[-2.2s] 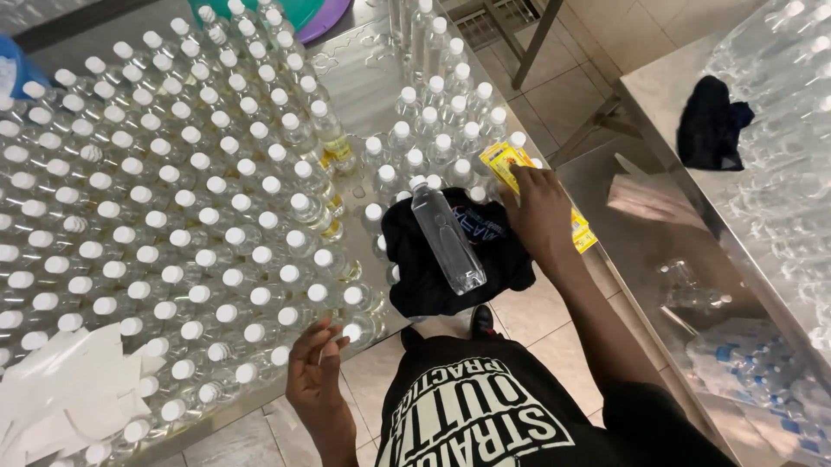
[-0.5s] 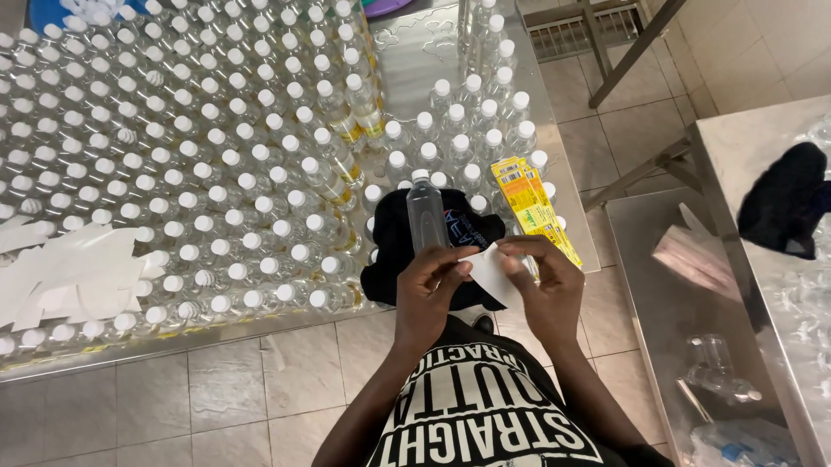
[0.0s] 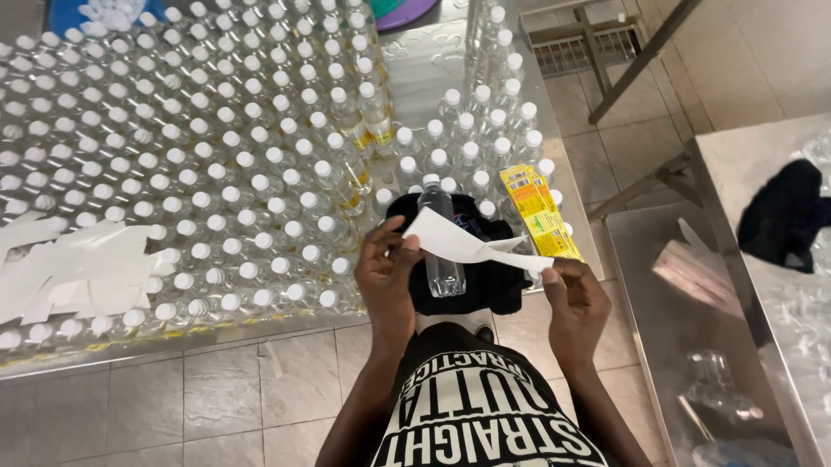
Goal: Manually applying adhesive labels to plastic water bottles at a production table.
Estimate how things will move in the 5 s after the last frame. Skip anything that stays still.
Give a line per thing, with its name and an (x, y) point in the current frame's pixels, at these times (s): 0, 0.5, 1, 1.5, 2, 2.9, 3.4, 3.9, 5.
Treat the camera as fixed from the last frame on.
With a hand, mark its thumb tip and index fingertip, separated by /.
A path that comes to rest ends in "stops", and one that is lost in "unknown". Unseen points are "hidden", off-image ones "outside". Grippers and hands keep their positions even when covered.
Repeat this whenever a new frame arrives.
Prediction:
yellow adhesive label: (478, 250) (484, 298) (427, 277) (385, 284) (326, 283) (452, 247) (411, 241) (449, 257) (448, 266)
white label backing strip: hidden hidden hidden hidden (277, 295) (75, 271) hidden hidden hidden
left hand: (414, 241)/(403, 221) (449, 265)/(420, 229) (415, 315)/(410, 264) (362, 326)/(356, 301) (237, 300)/(250, 286) (119, 272)/(117, 267) (397, 277)/(392, 258) (424, 262)/(420, 258) (431, 275)/(418, 257)
right hand: (544, 269)/(542, 271) (487, 255)/(489, 247) (444, 274)/(438, 270) (359, 316)/(352, 305) (356, 282)/(347, 275) (479, 261)/(487, 248) (395, 293)/(390, 258) (488, 259)/(483, 258) (468, 260)/(478, 260)

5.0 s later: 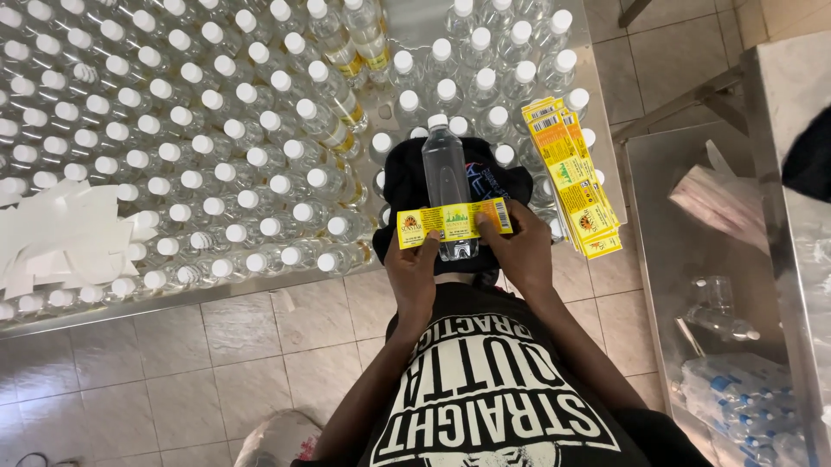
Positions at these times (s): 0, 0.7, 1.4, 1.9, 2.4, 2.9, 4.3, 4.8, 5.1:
clear water bottle with white cap: (448, 188) (449, 176) (349, 235) (391, 272) (477, 219) (488, 178) outside stops
yellow adhesive label: (454, 222) (481, 213) (415, 250) (424, 217) (433, 181) (453, 207) outside stops
left hand: (435, 234)/(420, 213) (400, 226)/(360, 179) (365, 240)/(335, 205) (398, 312)/(341, 211) (429, 270)/(404, 238) (459, 227)/(438, 165) unknown
right hand: (477, 216)/(488, 214) (472, 267)/(524, 196) (363, 295)/(393, 221) (379, 340)/(409, 229) (483, 242)/(524, 198) (460, 180)/(464, 118) outside outside unknown

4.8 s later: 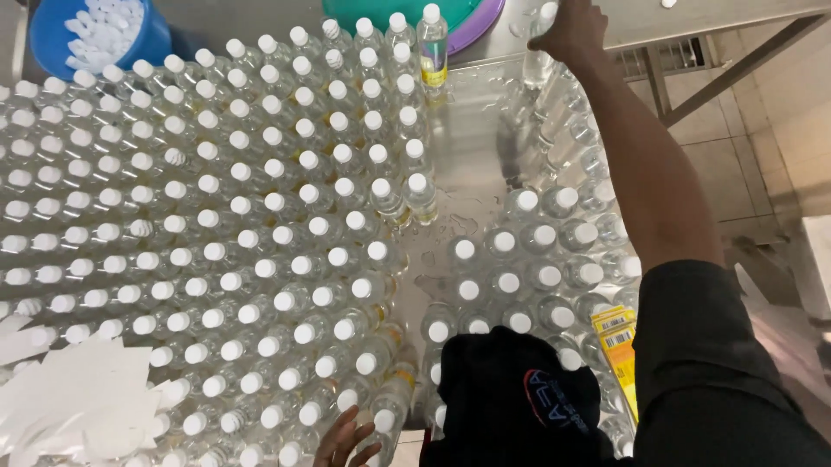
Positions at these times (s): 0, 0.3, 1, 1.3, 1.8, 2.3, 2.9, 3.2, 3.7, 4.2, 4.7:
clear water bottle with white cap: (540, 49) (535, 134) (515, 446) (511, 432) stops
yellow adhesive label: hidden hidden (645, 446) (645, 446) (645, 432) outside outside outside outside outside outside
left hand: (348, 463)/(351, 424) outside/(339, 453) outside outside outside outside outside outside outside outside outside

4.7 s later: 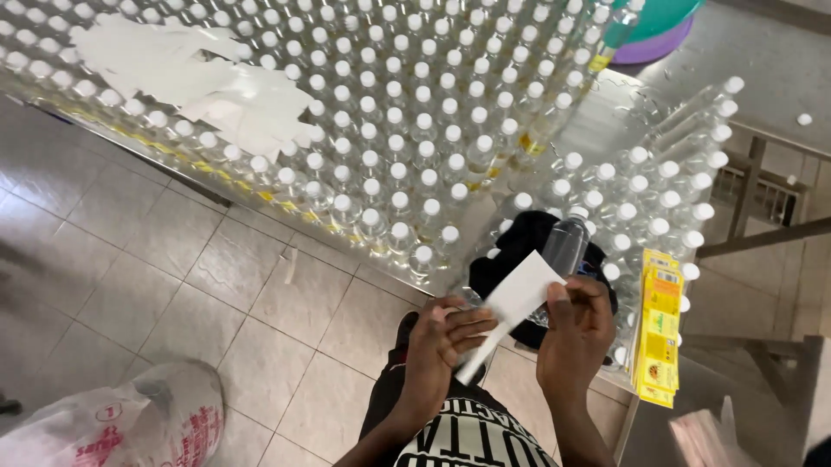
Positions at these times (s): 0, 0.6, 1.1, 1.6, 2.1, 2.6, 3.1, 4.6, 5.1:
clear water bottle with white cap: (562, 253) (562, 253) (562, 253) (562, 253) (562, 253) (562, 253) (562, 253) (562, 253) (537, 246)
yellow adhesive label: (510, 305) (426, 268) (445, 208) (628, 290) (576, 264) (546, 303) (573, 292) (542, 290) (540, 297)
white label backing strip: hidden hidden (335, 167) (232, 124) hidden hidden hidden hidden hidden
left hand: (439, 310)/(463, 299) (402, 290)/(407, 266) (272, 143)/(287, 157) (170, 76)/(157, 80) (540, 289)/(552, 244) (567, 282)/(575, 263) (565, 348)/(560, 332) (541, 280)/(540, 258) (529, 238)/(532, 203)
right hand: (556, 288)/(566, 286) (409, 286)/(409, 280) (475, 245)/(481, 236) (619, 311)/(626, 305) (591, 284)/(593, 264) (593, 304)/(606, 288) (622, 305)/(624, 300) (563, 289)/(583, 299) (545, 324)/(602, 291)

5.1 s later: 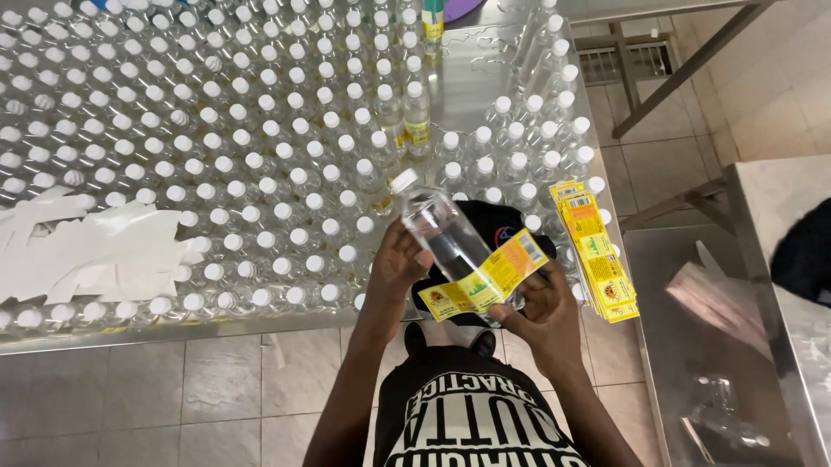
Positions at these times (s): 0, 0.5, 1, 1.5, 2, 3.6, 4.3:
clear water bottle with white cap: (451, 243) (381, 249) (412, 265) (508, 235) (520, 241) (433, 30) (433, 30)
clear water bottle with white cap: (532, 29) (532, 29) (532, 29) (532, 29) (532, 29) (532, 29) (512, 4)
yellow adhesive label: (483, 280) (431, 283) (432, 309) (455, 233) (485, 270) (434, 47) (434, 47)
left hand: (427, 253)/(420, 211) (387, 244)/(381, 216) (420, 297)/(398, 214) (475, 282)/(450, 247) (498, 275)/(478, 224) (347, 330)/(327, 304) (350, 268)/(344, 250)
right hand: (490, 316)/(525, 254) (391, 308)/(433, 254) (448, 329)/(463, 253) (502, 239)/(531, 203) (520, 225)/(527, 186) (515, 14)/outside (508, 4)/outside

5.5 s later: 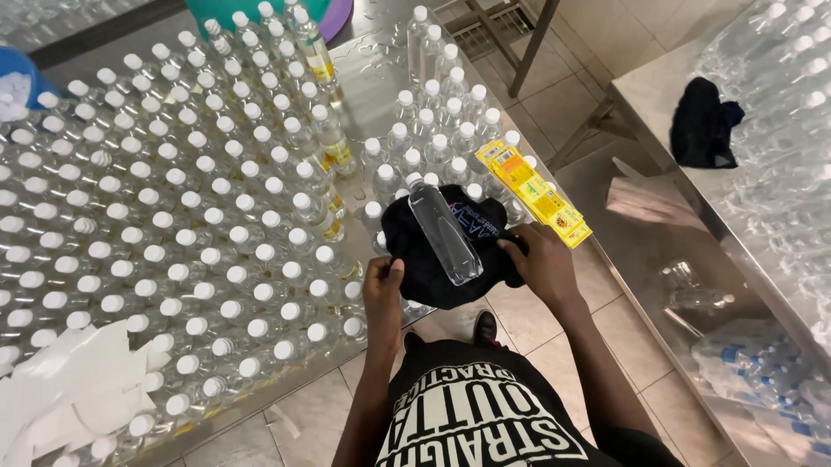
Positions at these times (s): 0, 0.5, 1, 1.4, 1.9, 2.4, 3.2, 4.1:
clear water bottle with white cap: (444, 231) (438, 223) (461, 212) stops
yellow adhesive label: (535, 192) (535, 192) (535, 192) (526, 181) (543, 216) (553, 209) (598, 214) (555, 221)
left hand: (396, 259)/(399, 263) (428, 258)/(424, 250) (405, 297)/(395, 283) (485, 268)/(480, 250) (508, 209)/(493, 197) (530, 215)/(519, 203) (588, 206)/(593, 185) (517, 215)/(499, 200)
right hand: (499, 245)/(509, 234) (463, 246)/(452, 221) (531, 254)/(524, 243) (533, 233)/(532, 205) (580, 222)/(580, 214) (539, 221)/(548, 187) (600, 190)/(595, 190) (600, 209)/(599, 218)

